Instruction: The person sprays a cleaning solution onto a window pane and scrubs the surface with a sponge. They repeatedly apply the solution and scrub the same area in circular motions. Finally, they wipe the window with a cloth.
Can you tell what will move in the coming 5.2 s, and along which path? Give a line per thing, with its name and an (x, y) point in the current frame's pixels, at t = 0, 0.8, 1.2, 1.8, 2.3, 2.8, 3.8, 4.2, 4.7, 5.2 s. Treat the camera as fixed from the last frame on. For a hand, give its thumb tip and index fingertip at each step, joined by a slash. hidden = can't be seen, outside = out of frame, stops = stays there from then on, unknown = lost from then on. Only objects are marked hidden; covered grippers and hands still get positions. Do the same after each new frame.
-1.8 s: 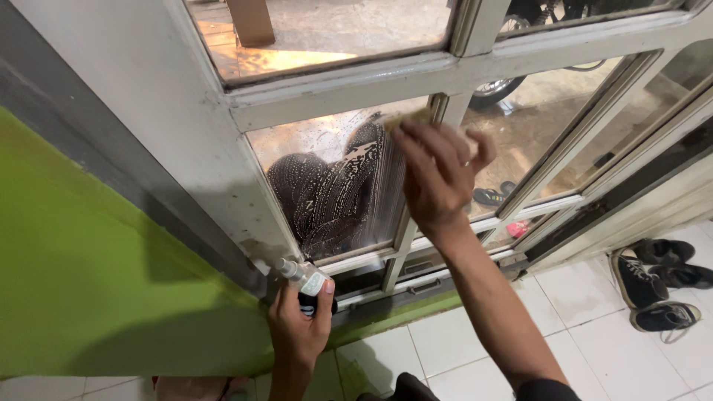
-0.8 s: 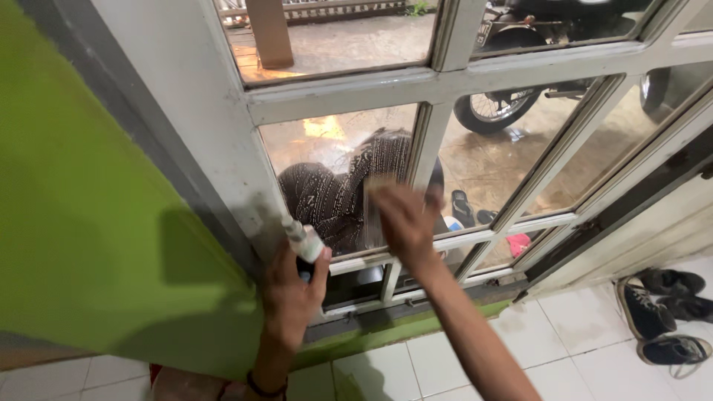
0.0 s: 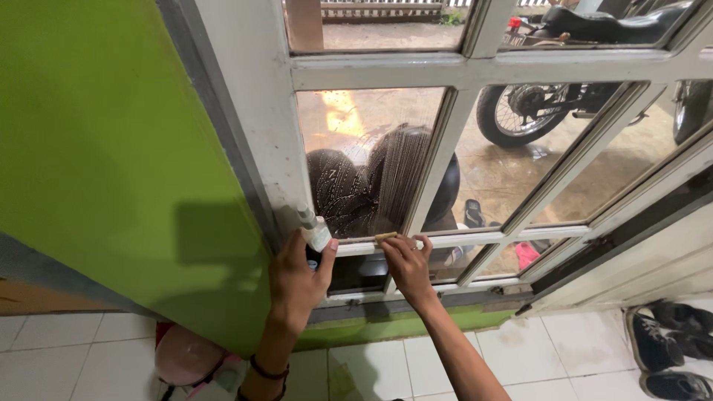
small clear spray bottle: (316, 234) (313, 231) (316, 234) (315, 227) (299, 233) (307, 220) (306, 222) (307, 222) (315, 227) (312, 227)
small yellow sponge: (385, 237) (400, 186) (388, 238) (425, 99) (380, 235) (393, 93) (377, 173) (387, 146) (375, 228) (401, 99)
left hand: (334, 241)/(321, 229) (330, 238)/(317, 224) (332, 240)/(322, 228) (331, 233)/(318, 221) (317, 239)/(305, 230) (323, 227)/(313, 217) (322, 229)/(312, 219) (323, 229)/(312, 219) (329, 233)/(320, 219) (328, 233)/(319, 222)
right hand: (386, 251)/(382, 242) (399, 200)/(391, 193) (391, 255)/(384, 244) (417, 118)/(410, 106) (382, 251)/(379, 240) (389, 114)/(382, 104) (374, 187)/(364, 180) (378, 159)/(378, 152) (377, 240)/(366, 232) (390, 110)/(383, 104)

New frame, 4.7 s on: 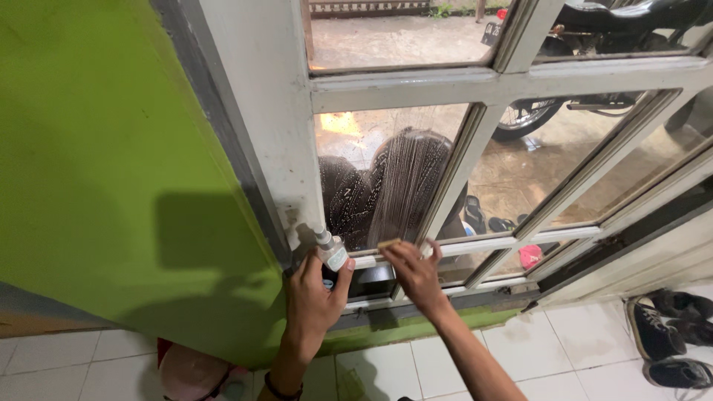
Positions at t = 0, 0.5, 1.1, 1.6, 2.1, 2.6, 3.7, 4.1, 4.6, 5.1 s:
small clear spray bottle: (333, 254) (331, 254) (329, 259) (319, 259) (316, 261) (314, 261) (307, 268) (310, 266) (313, 269) (314, 263)
small yellow sponge: (389, 244) (424, 118) (374, 247) (389, 115) (365, 247) (366, 182) (341, 225) (339, 121) (446, 123) (429, 125)
left hand: (350, 259)/(337, 245) (348, 260)/(337, 247) (345, 265)/(333, 253) (338, 265)/(325, 257) (335, 268)/(323, 258) (333, 268)/(319, 256) (324, 274)/(313, 265) (327, 272)/(317, 265) (329, 275)/(317, 265) (331, 267)/(320, 259)
right hand: (391, 255)/(380, 249) (412, 128)/(407, 124) (376, 259)/(366, 251) (382, 139)/(377, 126) (367, 265)/(360, 253) (375, 196)/(357, 189) (345, 242)/(331, 233) (338, 143)/(327, 131) (431, 136)/(438, 131) (411, 136)/(420, 126)

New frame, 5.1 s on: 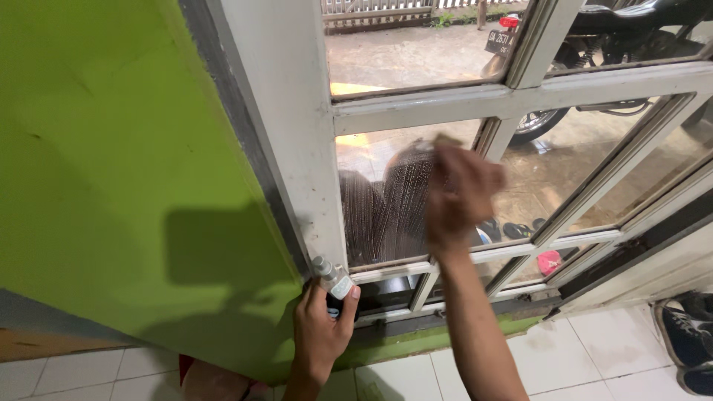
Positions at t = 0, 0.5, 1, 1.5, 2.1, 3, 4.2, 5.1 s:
small yellow sponge: (448, 143) (374, 178) (365, 141) (482, 126) (481, 130) (483, 130) (364, 139) (353, 154)
right hand: (430, 154)/(439, 144) (366, 190)/(368, 182) (362, 161)/(363, 150) (469, 132)/(476, 126) (469, 133)/(477, 128) (470, 143)/(480, 136) (359, 158)/(353, 159) (349, 175)/(344, 171)

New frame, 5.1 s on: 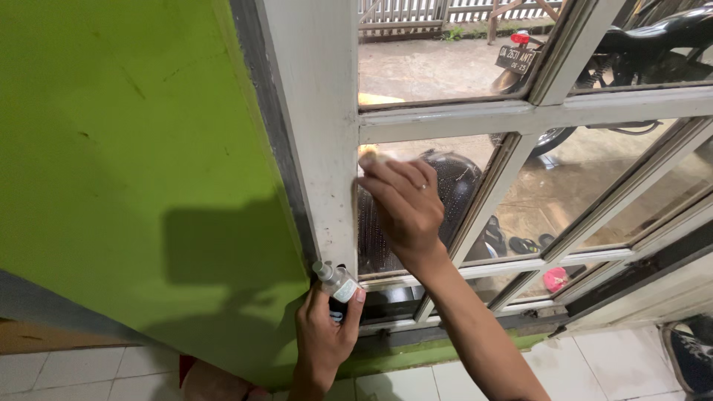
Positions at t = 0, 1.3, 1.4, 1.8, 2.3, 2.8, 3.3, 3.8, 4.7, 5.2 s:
small yellow sponge: (371, 159) (365, 200) (365, 193) (367, 238) (377, 152) (365, 275) (375, 209) (365, 275) (380, 272) (397, 209)
left hand: (358, 290)/(346, 278) (361, 287)/(350, 278) (361, 288)/(351, 279) (359, 290)/(349, 280) (363, 293)/(351, 279) (359, 298)/(346, 286) (355, 298)/(342, 285) (357, 300)/(345, 288) (361, 301)/(351, 292) (359, 299)/(347, 285)
right hand: (366, 180)/(362, 176) (372, 216)/(360, 206) (374, 203)/(360, 198) (370, 254)/(360, 247) (389, 182)/(380, 170) (372, 289)/(364, 280) (375, 222)/(364, 220) (373, 289)/(361, 283) (384, 290)/(373, 283) (392, 222)/(390, 217)

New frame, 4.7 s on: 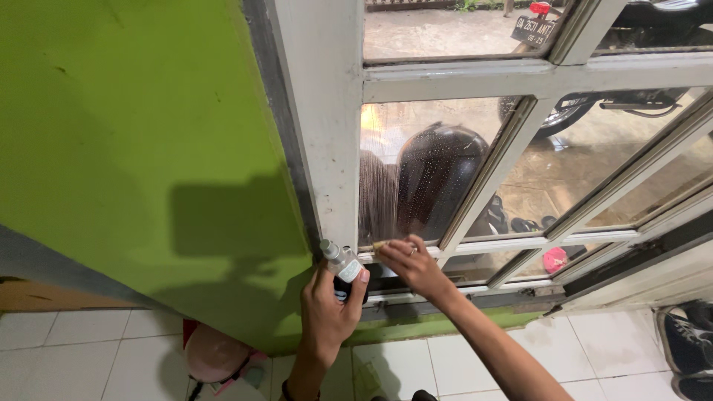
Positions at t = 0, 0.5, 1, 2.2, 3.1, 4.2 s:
small yellow sponge: (382, 245) (403, 179) (421, 234) (438, 232) (371, 241) (424, 221)
left hand: (362, 271)/(352, 261) (361, 268)/(348, 255) (365, 264)/(354, 253) (363, 281)/(355, 271) (365, 284)/(356, 275) (365, 284)/(357, 277)
right hand: (386, 264)/(375, 256) (397, 193)/(395, 187) (416, 244)/(418, 239) (430, 240)/(433, 234) (366, 251)/(369, 243) (413, 229)/(416, 224)

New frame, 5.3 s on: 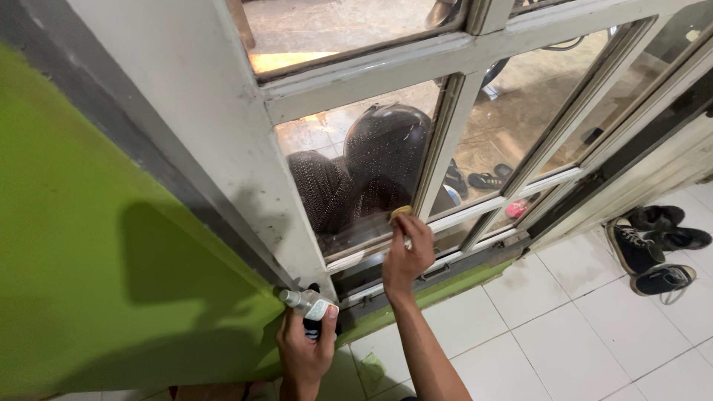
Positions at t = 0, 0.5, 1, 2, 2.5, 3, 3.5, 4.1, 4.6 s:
small clear spray bottle: (312, 305) (310, 306) (313, 303) (316, 298) (311, 290) stops
small yellow sponge: (401, 212) (367, 225) (336, 236) (397, 195) (408, 195) (359, 217) (328, 221) (319, 208) (367, 184)
left hand: (329, 306)/(322, 300) (330, 307)/(320, 301) (331, 304)/(321, 299) (334, 301)/(324, 292) (330, 291)/(321, 284) (331, 294)/(323, 286) (333, 295)/(323, 287) (328, 292)/(317, 283) (333, 293)/(323, 285)
right hand: (392, 223)/(394, 216) (365, 233)/(362, 232) (336, 243)/(333, 241) (387, 204)/(389, 197) (402, 204)/(407, 197) (352, 228)/(352, 222) (331, 233)/(324, 226) (322, 230)/(317, 219) (359, 198)/(359, 190)

